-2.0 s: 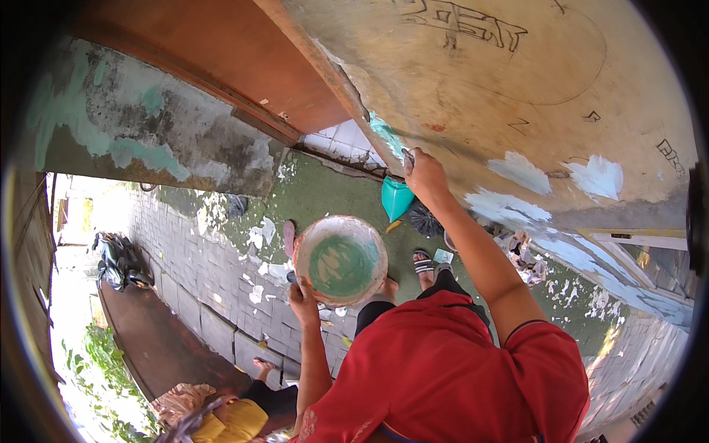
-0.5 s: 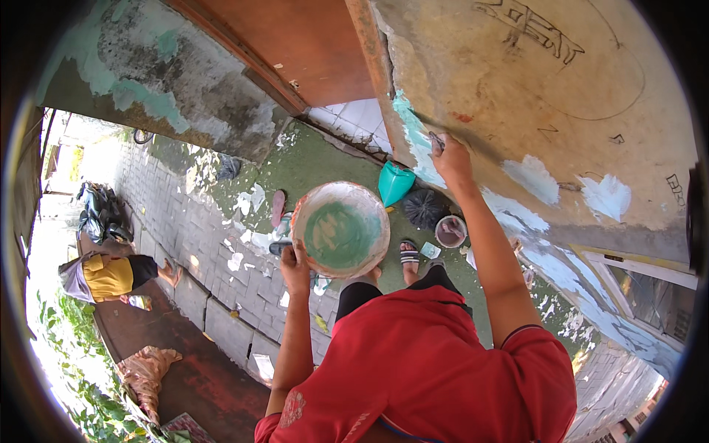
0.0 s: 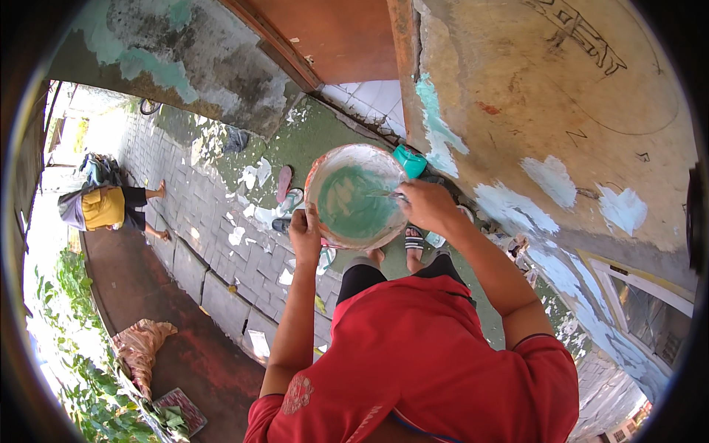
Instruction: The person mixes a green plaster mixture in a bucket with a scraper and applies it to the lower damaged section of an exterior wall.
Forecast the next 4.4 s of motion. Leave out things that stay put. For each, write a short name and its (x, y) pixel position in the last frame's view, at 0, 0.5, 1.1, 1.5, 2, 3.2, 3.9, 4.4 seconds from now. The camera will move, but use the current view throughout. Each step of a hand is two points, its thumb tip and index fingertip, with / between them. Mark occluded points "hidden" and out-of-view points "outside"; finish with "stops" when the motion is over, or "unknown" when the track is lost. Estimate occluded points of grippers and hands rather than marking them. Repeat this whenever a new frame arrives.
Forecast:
orange bucket of green plaster: (357, 196) (348, 202) (319, 235) (313, 260) (323, 287) (352, 289) (336, 298) (369, 289)
narrow putty knife with handle: (391, 196) (369, 204) (341, 241) (334, 264) (343, 290) (368, 290) (354, 294) (385, 283)
left hand: (311, 207)/(315, 220) (302, 218)/(309, 228) (286, 253)/(289, 262) (287, 280)/(288, 286) (301, 306)/(302, 309) (333, 304)/(331, 310) (324, 320)/(322, 317) (359, 310)/(355, 305)
right hand: (404, 200)/(404, 190) (371, 222)/(368, 210) (482, 275)/(483, 275) (483, 305)/(484, 306) (486, 321)/(487, 321) (502, 329)/(503, 329) (479, 300)/(482, 299) (443, 252)/(445, 257)

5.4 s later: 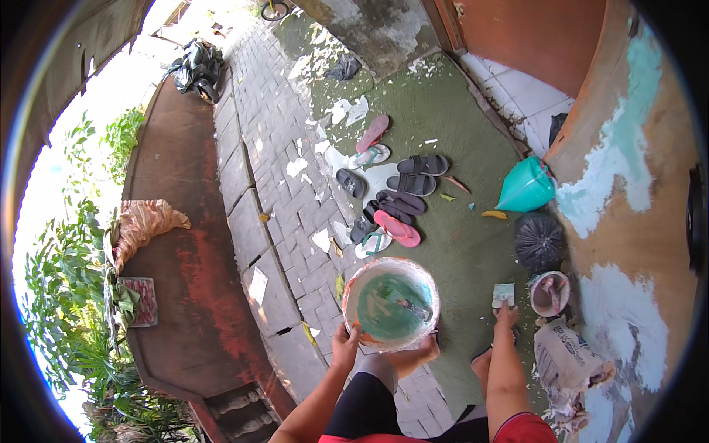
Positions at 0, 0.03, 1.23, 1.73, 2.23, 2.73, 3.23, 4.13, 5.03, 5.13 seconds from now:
orange bucket of green plaster: (390, 303) (387, 304) (298, 221) (324, 182) (324, 181) (332, 184) (329, 188) (338, 189) stops
narrow putty knife with handle: (413, 308) (410, 309) (339, 224) (364, 187) (364, 190) (374, 193) (373, 197) (383, 198) stops
flat rectangular scraper blade: (504, 295) (502, 297) (604, 94) (631, 80) (630, 114) (648, 90) (638, 83) hidden (657, 72) hidden
left hand: (358, 327)/(358, 323) (354, 327)/(354, 324) (258, 251)/(262, 246) (274, 210)/(280, 204) (273, 209)/(278, 205) (279, 209)/(284, 206) (278, 213)/(283, 207) (283, 213)/(288, 206) stops
right hand: (505, 298)/(506, 300) (505, 299)/(506, 301) (600, 100)/(597, 107) (620, 92)/(614, 93) (628, 119)/(619, 122) (636, 97)/(624, 98) (637, 93)/(629, 91) (647, 65)/(637, 61) (653, 79)/(644, 79) unknown

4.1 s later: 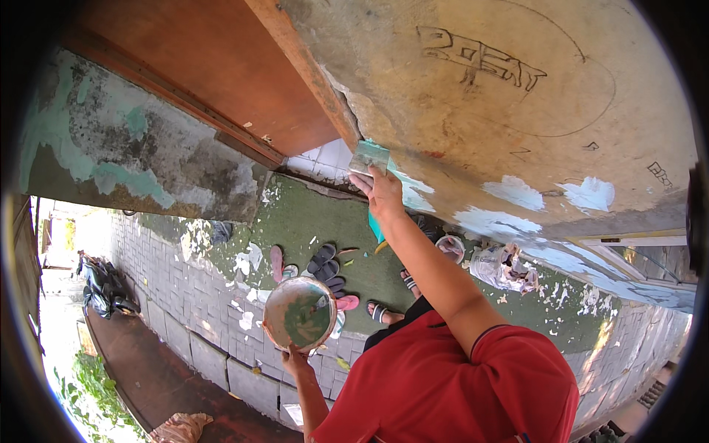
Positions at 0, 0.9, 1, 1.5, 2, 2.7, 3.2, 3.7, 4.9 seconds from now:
orange bucket of green plaster: (300, 315) (301, 315) (302, 315) (302, 315) (303, 316) (304, 315) (306, 314) (307, 312) (323, 291)
narrow putty knife with handle: (320, 302) (322, 304) (323, 304) (324, 304) (324, 305) (325, 304) (328, 305) (329, 302) (345, 284)
flat rectangular scraper blade: (369, 159) (377, 167) (372, 159) (368, 160) (386, 195) (379, 191) (374, 172) (369, 165) (394, 187)
left hand: (290, 343)/(287, 340) (290, 342)/(288, 339) (290, 341)/(288, 339) (290, 341)/(288, 338) (292, 343)/(290, 340) (292, 341)/(291, 339) (293, 341)/(293, 338) (294, 337)/(294, 336) (307, 316)/(307, 315)
right hand: (372, 167)/(368, 164) (379, 166)/(377, 165) (375, 163)/(371, 161) (370, 163)/(366, 160) (387, 198)/(384, 195) (381, 191)/(377, 191) (374, 172)/(373, 175) (370, 168)/(370, 171) (393, 190)/(390, 189)

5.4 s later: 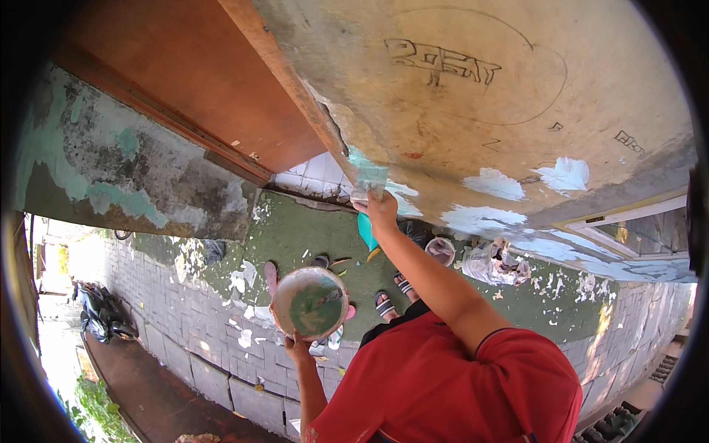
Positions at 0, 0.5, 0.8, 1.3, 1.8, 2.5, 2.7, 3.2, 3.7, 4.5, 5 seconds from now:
orange bucket of green plaster: (309, 303) (305, 307) (305, 308) (304, 313) (305, 320) (295, 298) (296, 282) (301, 246) (273, 230) stops
narrow putty knife with handle: (331, 296) (326, 301) (327, 301) (324, 306) (325, 312) (316, 293) (317, 277) (318, 253) (288, 242) (283, 245) (282, 246)
flat rectangular scraper blade: (369, 184) (373, 178) (376, 189) (366, 178) (372, 193) (393, 220) (403, 232) (405, 227) (356, 191) (346, 176) (341, 177)
left hand: (296, 329)/(295, 329) (289, 332)/(291, 334) (292, 333)/(293, 334) (291, 337)/(292, 338) (293, 344)/(295, 346) (280, 321)/(281, 323) (277, 303)/(277, 305) (272, 255)/(272, 257) (245, 235)/(246, 233) stops
right hand: (368, 191)/(366, 190) (372, 177)/(370, 181) (372, 192)/(371, 191) (364, 186)/(363, 185) (371, 198)/(372, 200) (398, 228)/(392, 228) (418, 242)/(412, 234) (411, 240)/(414, 228) (350, 201)/(352, 192) (340, 183)/(334, 180) (337, 185)/(330, 183)

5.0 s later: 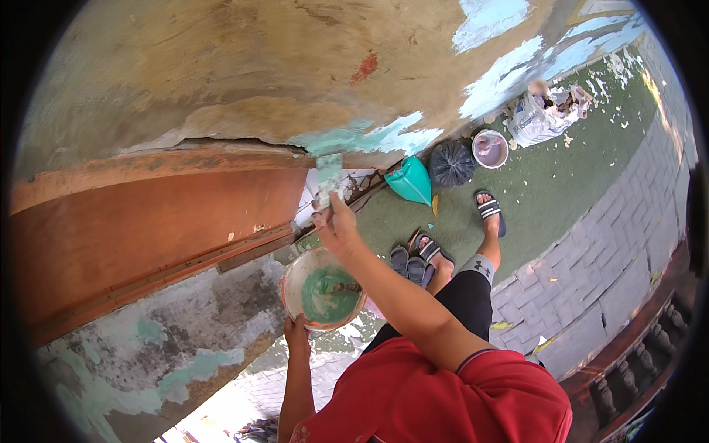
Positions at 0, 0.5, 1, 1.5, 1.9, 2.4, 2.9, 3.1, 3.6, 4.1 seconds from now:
orange bucket of green plaster: (323, 289) (325, 289) (327, 293) (327, 293) (326, 295) (331, 296) (331, 295) (331, 299) (335, 302) (337, 282)
narrow putty knife with handle: (347, 288) (348, 289) (350, 291) (349, 290) (344, 291) (353, 294) (352, 293) (352, 295) (357, 299) (357, 281)
flat rectangular scraper blade: (330, 177) (347, 174) (348, 179) (341, 184) (317, 187) (351, 174) (360, 163) (344, 182) (354, 184) (406, 192)
left hand: (300, 314)/(300, 310) (302, 315)/(301, 311) (303, 318)/(303, 315) (303, 318)/(304, 317) (305, 320)/(305, 317) (308, 322)/(308, 318) (307, 322)/(307, 317) (307, 324)/(307, 319) (311, 326)/(311, 326) (317, 307)/(315, 304)
right hand: (335, 189)/(325, 194) (346, 187)/(332, 188) (350, 188)/(337, 191) (341, 194)/(330, 195) (324, 199)/(310, 201) (350, 188)/(338, 190) (362, 176)/(351, 177) (351, 191)/(341, 191) (355, 193)/(344, 194) (420, 203)/(412, 204)

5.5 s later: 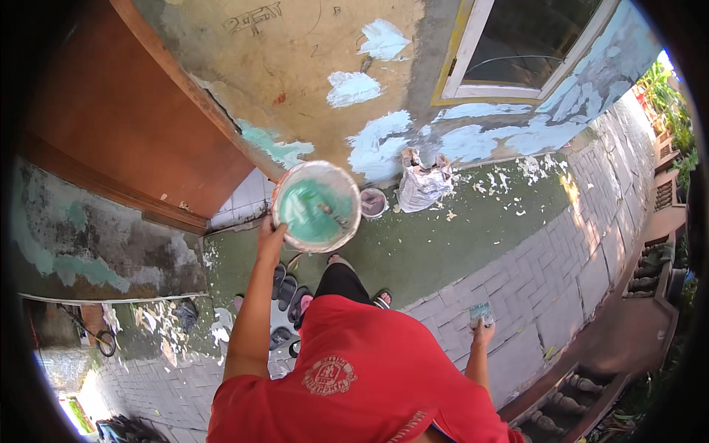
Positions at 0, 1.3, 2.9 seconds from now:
orange bucket of green plaster: (316, 206) (374, 234) (414, 274)
narrow putty knife with handle: (331, 213) (386, 234) (426, 261)
flat rectangular scraper blade: (481, 315) (464, 183) (455, 173)
left hand: (278, 229)/(275, 219) (374, 260)/(365, 264) (427, 299)/(422, 303)
right hand: (478, 313)/(482, 314) (472, 183)/(469, 177) (463, 167)/(457, 165)

